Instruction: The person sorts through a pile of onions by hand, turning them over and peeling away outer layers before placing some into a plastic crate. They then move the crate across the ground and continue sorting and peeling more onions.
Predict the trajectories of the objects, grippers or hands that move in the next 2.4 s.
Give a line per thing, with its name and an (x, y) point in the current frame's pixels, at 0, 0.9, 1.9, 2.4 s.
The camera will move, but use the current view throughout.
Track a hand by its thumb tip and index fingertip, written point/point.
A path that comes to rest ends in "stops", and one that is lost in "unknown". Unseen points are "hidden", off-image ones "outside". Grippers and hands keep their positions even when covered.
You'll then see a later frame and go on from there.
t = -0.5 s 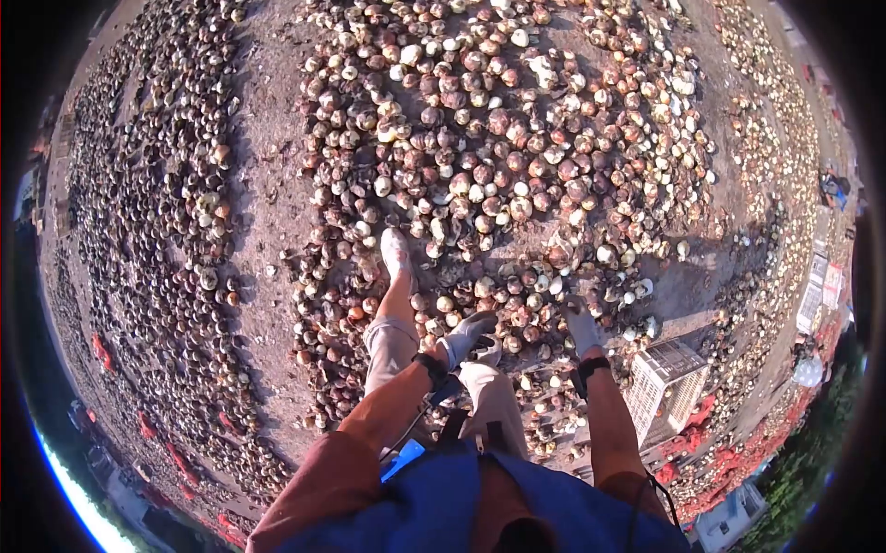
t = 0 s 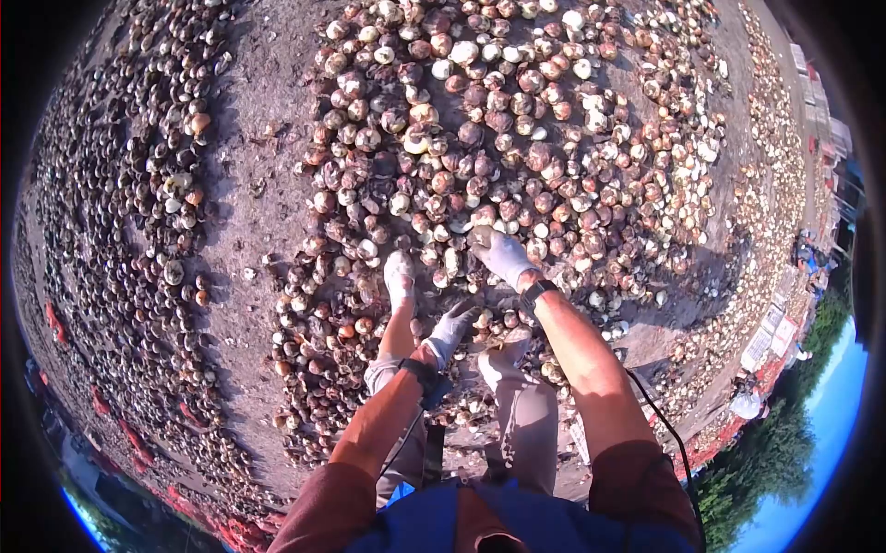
yellow-brown onion: (424, 115) (423, 117) (450, 101) (443, 106)
left hand: (475, 309)/(476, 302) (490, 264)/(490, 257) (470, 252)/(475, 246) (465, 248)/(471, 242)
right hand: (474, 246)/(478, 235) (410, 161)/(403, 147) (433, 119)/(437, 98) (433, 116)/(440, 92)

